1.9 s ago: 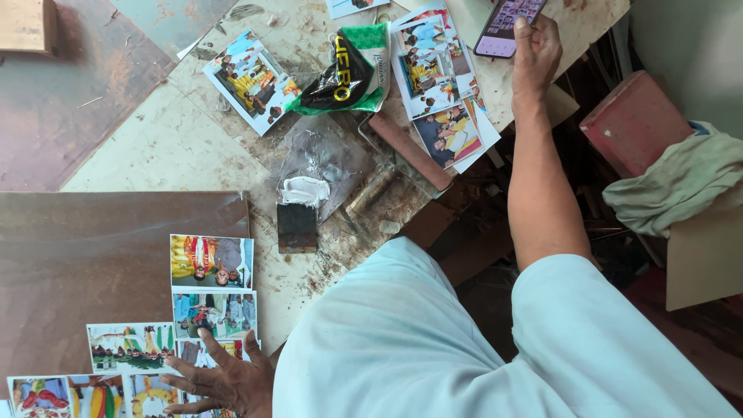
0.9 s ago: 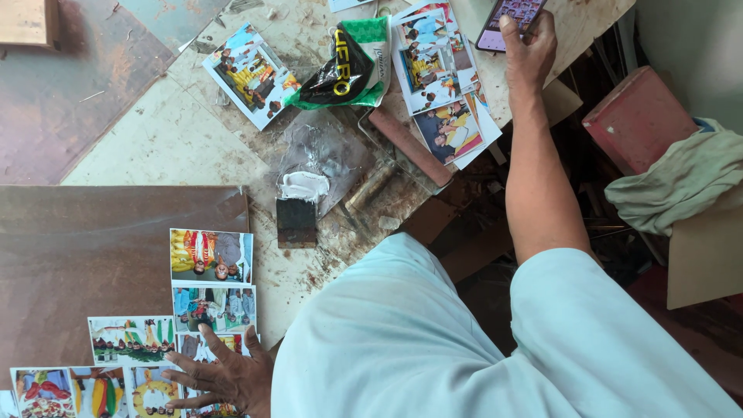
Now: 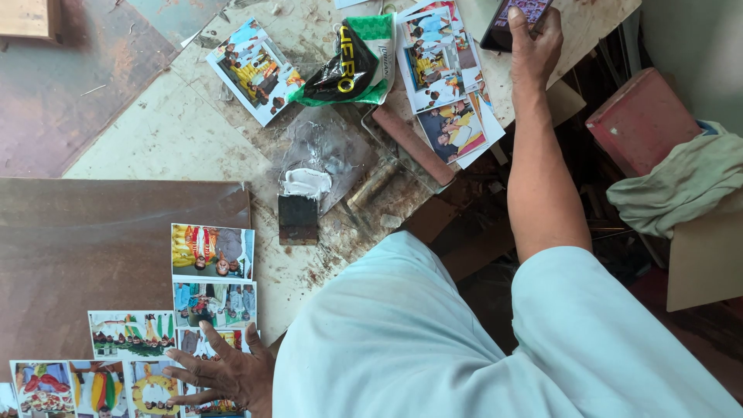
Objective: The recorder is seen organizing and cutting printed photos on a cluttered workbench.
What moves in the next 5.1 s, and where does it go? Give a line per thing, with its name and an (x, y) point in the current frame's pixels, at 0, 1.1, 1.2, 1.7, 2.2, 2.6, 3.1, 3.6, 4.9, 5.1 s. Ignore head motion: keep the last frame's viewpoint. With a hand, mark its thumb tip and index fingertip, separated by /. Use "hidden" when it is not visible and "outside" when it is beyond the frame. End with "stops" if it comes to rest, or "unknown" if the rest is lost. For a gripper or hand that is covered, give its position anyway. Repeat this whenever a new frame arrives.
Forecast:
smartphone with purple screen: (515, 21) (512, 29) (588, 13) hidden hidden hidden (568, 52) stops
left hand: (249, 324)/(203, 323) (255, 319)/(212, 318) (276, 295)/(239, 288) (276, 367)/(239, 382) outside outside outside outside (280, 346)/(248, 346) (287, 345)/(254, 346)
right hand: (513, 15)/(525, 17) (528, 8)/(536, 8) (517, 2)/(524, 3) (490, 22)/(489, 28) (326, 266)/(329, 257) (304, 304)/(310, 296) (311, 322)/(318, 314) (309, 324)/(314, 316) (415, 127)/(427, 123) (336, 92)/(334, 69)

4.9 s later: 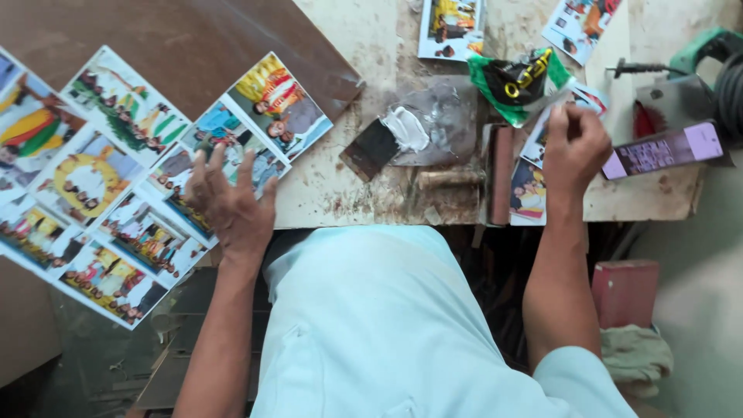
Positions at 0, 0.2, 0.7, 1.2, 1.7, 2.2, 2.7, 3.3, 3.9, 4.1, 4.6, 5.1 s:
group photo print with yellow garland backdrop: (453, 26) (453, 26) outside (332, 35) (323, 53) (325, 54) (321, 55) (334, 60) (319, 139) (205, 208) outside outside
left hand: (271, 182)/(248, 155) (277, 186)/(250, 160) (255, 203)/(221, 186) (288, 156)/(257, 128) (291, 150)/(261, 123) (307, 151)/(273, 119) (320, 136)/(283, 97) (346, 126)/(331, 129) (290, 191)/(285, 176) (197, 285)/(206, 280) outside outside
right hand: (554, 107)/(557, 112) (510, 38)/(524, 24) outside (349, 27)/(347, 29) (335, 43)/(336, 46) (335, 43)/(337, 46) (326, 45)/(327, 43) (379, 84)/(380, 76) (367, 162)/(371, 157) (236, 228)/(245, 222) outside (99, 368)/(105, 346)

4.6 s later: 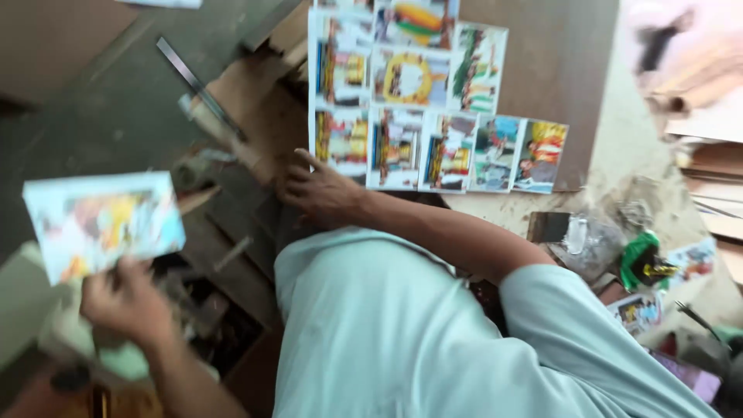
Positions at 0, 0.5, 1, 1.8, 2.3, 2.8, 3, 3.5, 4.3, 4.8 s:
group photo print with yellow garland backdrop: (104, 224) (64, 212) (105, 318) outside outside outside outside outside outside outside
left hand: (130, 253)/(129, 243) (72, 238)/(76, 244) (108, 349)/(111, 349) outside outside outside outside outside outside outside
right hand: (298, 220)/(289, 190) (301, 151)/(329, 145) (304, 187)/(307, 180) outside outside outside outside outside outside outside

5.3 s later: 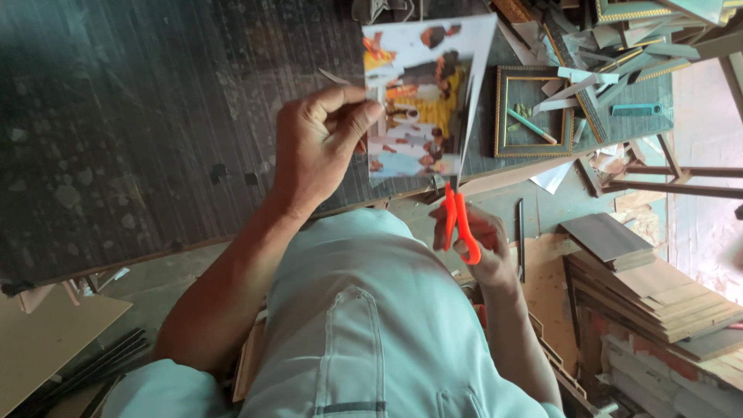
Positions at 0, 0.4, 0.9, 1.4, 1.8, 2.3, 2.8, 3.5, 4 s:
group photo print with yellow garland backdrop: (423, 100) (426, 115) (434, 126) (406, 90) outside (465, 249) outside outside outside
orange-handled scissors: (454, 194) (453, 201) (459, 217) (461, 128) (473, 78) (468, 124) hidden hidden hidden
left hand: (377, 107)/(379, 102) (382, 120)/(383, 115) (387, 129)/(391, 126) (372, 104)/(374, 103) (494, 55)/(501, 41) (450, 235)/(454, 234) outside outside outside
right hand: (458, 244)/(436, 216) (450, 239)/(432, 206) (449, 235)/(432, 202) (444, 158)/(445, 135) (463, 91)/(477, 80) (430, 264)/(419, 252) outside outside outside

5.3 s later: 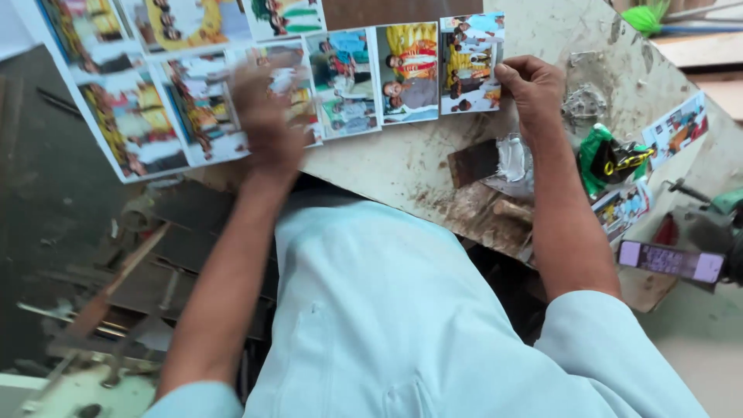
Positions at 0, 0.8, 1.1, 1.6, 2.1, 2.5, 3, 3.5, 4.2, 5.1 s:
left hand: (298, 96)/(288, 73) (440, 104)/(444, 64) (441, 101)/(445, 59) (440, 98)/(445, 55) (444, 95)/(447, 54) (445, 97)/(448, 51) (446, 97)/(448, 51) (447, 97)/(452, 50) (450, 97)/(459, 39) (444, 103)/(449, 14)

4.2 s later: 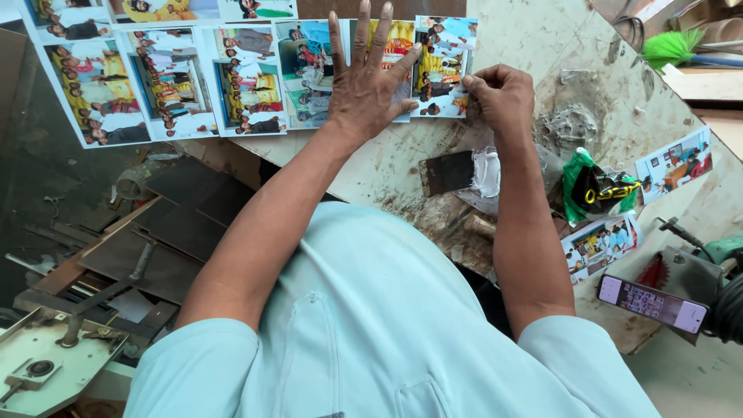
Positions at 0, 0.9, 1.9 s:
left hand: (416, 107)/(423, 48) (413, 112)/(415, 20) (413, 115)/(413, 44)

